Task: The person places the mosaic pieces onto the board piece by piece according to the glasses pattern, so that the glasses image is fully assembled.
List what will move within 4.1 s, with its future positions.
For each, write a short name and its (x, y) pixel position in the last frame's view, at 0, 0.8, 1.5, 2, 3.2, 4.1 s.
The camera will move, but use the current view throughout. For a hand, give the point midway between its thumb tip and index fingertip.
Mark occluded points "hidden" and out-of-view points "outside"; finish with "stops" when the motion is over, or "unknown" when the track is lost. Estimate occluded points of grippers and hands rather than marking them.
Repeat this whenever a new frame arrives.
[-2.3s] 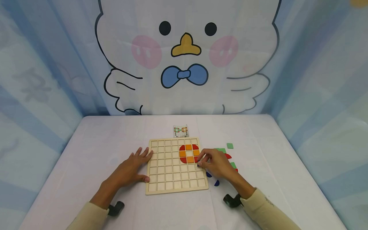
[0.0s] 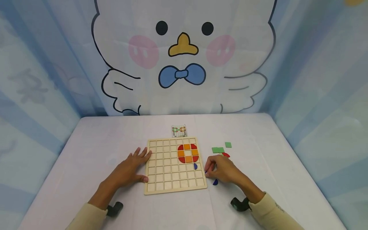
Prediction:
blue semicircle tile: (206, 172) (201, 168) (199, 169) (197, 174) stops
right hand: (207, 172) (203, 168) (199, 170) (196, 173) (217, 161) (217, 171)

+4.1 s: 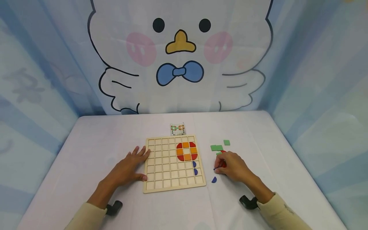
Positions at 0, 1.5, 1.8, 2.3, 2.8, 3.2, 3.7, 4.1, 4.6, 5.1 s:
blue semicircle tile: (216, 169) (191, 182) stops
green square tile: (214, 148) (214, 148) (214, 148) (214, 148) (214, 148) (214, 148) (213, 147) (207, 149) (189, 147) (174, 151)
right hand: (216, 169) (191, 182) (193, 176) (197, 171) (199, 166) (210, 150) (214, 147) (209, 147) (191, 145) (177, 148)

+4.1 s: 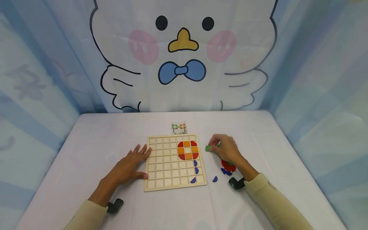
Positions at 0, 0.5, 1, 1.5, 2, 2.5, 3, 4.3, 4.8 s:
green square tile: (208, 148) (190, 146) (175, 150) stops
green square tile: (221, 147) (221, 147) (221, 147) (221, 147) (221, 147) (221, 147) (221, 147) (203, 146) (180, 147)
right hand: (210, 146) (192, 144) (178, 147) (176, 149) (176, 149) (196, 142) (217, 138) (205, 144) (183, 144)

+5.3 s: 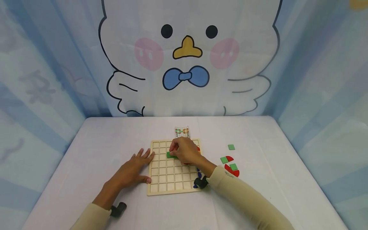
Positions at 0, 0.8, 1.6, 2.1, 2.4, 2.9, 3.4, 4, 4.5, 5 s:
red quarter-circle tile: (230, 158) (230, 158) (230, 158) (230, 158) (228, 158) (213, 149) (186, 146) (169, 149) stops
right hand: (172, 153) (176, 153) (217, 149) (229, 156) (228, 157) (214, 148) (188, 144) (171, 148) (171, 149) (189, 146)

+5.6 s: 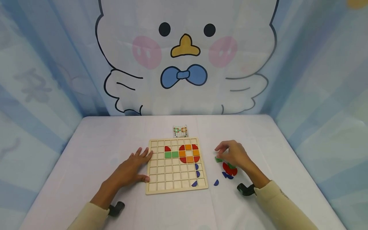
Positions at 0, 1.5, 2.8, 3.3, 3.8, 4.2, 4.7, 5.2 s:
green square tile: (219, 159) (174, 146) (161, 149) stops
red quarter-circle tile: (225, 166) (225, 166) (225, 166) (225, 166) (225, 166) (225, 166) (224, 164) (212, 160)
right hand: (217, 153) (177, 144) (167, 144) (193, 139) (216, 143) (223, 155) (223, 164) (211, 155)

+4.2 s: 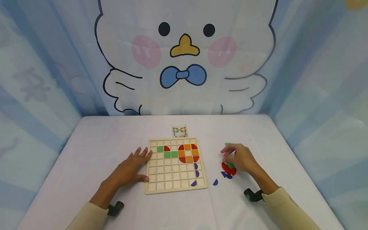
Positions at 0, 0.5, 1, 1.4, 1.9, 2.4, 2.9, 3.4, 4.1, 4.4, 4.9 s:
red quarter-circle tile: (225, 165) (223, 164) (211, 160) (193, 153) (172, 148) (156, 148) (153, 149) stops
right hand: (222, 155) (222, 164) (210, 155) (194, 149) (175, 146) (159, 145) (155, 147) (158, 145) (197, 140) (217, 140) (227, 142)

